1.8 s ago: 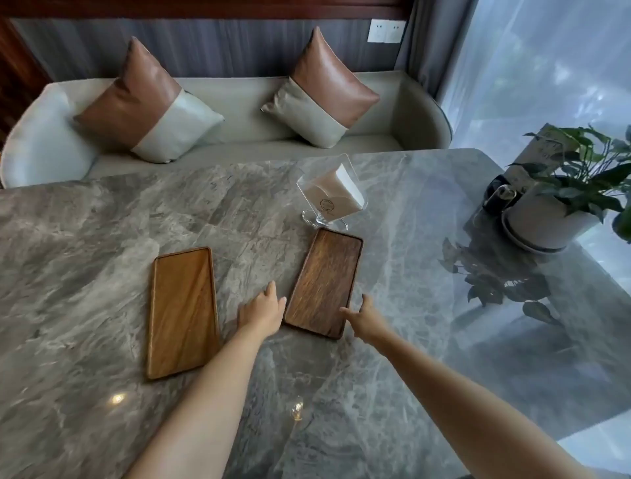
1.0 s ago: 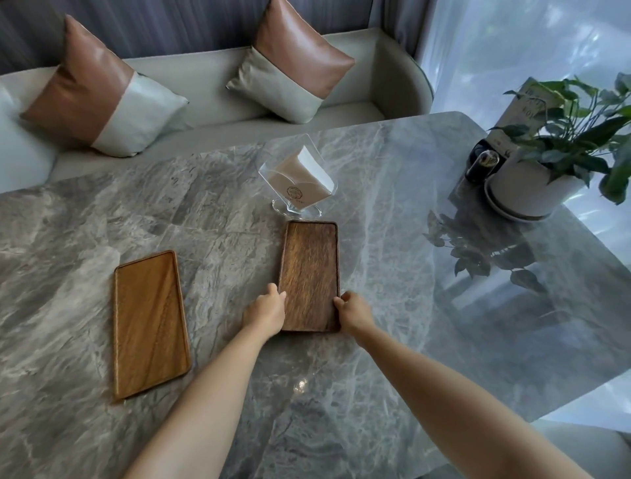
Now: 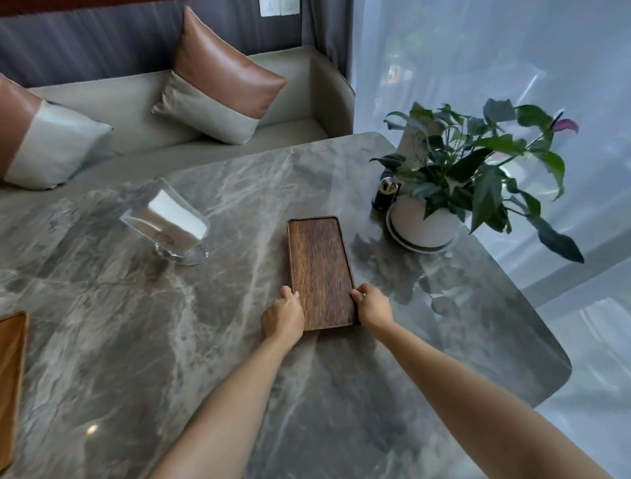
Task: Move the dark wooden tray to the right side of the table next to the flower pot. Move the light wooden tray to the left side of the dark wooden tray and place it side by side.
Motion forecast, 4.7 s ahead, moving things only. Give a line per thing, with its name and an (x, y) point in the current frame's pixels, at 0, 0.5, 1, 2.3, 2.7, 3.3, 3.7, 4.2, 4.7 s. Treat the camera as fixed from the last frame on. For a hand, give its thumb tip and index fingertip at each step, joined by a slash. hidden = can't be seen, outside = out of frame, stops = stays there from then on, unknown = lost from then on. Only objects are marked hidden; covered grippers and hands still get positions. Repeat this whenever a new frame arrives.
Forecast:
dark wooden tray: (321, 272) (361, 249) (365, 252) (365, 238) stops
light wooden tray: (8, 385) (8, 385) (8, 385) (8, 385) (8, 385) (8, 385) (0, 394) (4, 384) (59, 302)
left hand: (294, 289)/(290, 301) (347, 265)/(338, 273) (357, 268)/(345, 270) (171, 285)/(144, 255) outside outside outside outside outside
right hand: (355, 288)/(355, 298) (398, 257)/(396, 265) (408, 257)/(408, 257) (211, 268)/(227, 223) (26, 347)/(44, 288) outside/(17, 378) (10, 425)/(34, 407) (18, 387)/(41, 388) (91, 315)/(107, 318)

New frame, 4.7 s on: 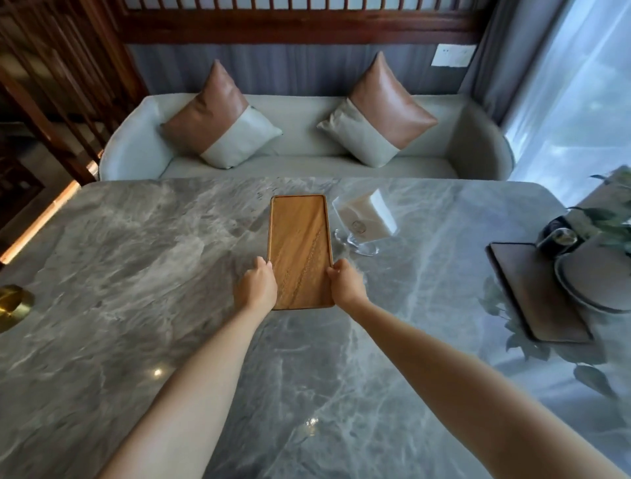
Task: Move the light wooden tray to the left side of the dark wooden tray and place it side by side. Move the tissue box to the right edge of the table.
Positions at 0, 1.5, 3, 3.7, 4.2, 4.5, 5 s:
light wooden tray: (300, 251) (478, 285) stops
clear acrylic tissue box: (365, 219) (365, 219) (365, 219) (365, 219) (363, 219) (365, 221) (404, 242)
left hand: (265, 260)/(258, 270) (458, 287)/(443, 291) (463, 294)/(450, 294) (359, 206)/(348, 195) (343, 202)/(329, 192) (343, 204)/(329, 198) (379, 225)/(365, 223)
right hand: (333, 266)/(332, 273) (515, 299)/(513, 308) (529, 305)/(521, 297) (403, 219)/(418, 194) (371, 229)/(391, 198) (374, 230)/(392, 201) (419, 254)/(434, 223)

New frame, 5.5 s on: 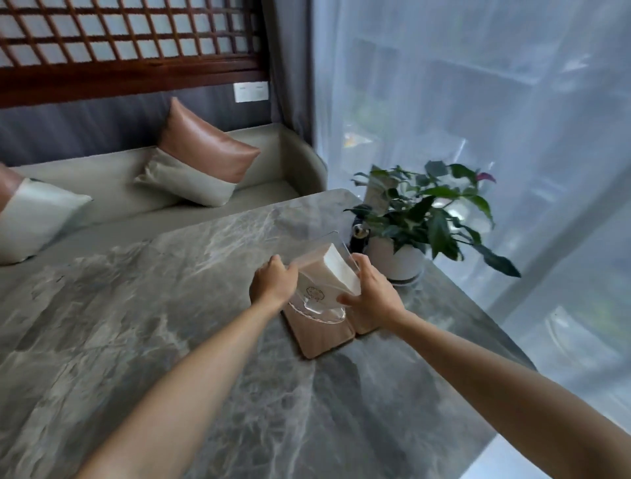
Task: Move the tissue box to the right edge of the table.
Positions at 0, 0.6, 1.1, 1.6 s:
clear acrylic tissue box: (321, 279) (485, 303) (511, 320) (515, 323)
left hand: (291, 261)/(280, 261) (464, 281)/(446, 277) (493, 295)/(472, 289) (500, 298)/(482, 297)
right hand: (336, 297)/(348, 256) (510, 328)/(531, 296) (535, 344)/(555, 315) (539, 347)/(560, 319)

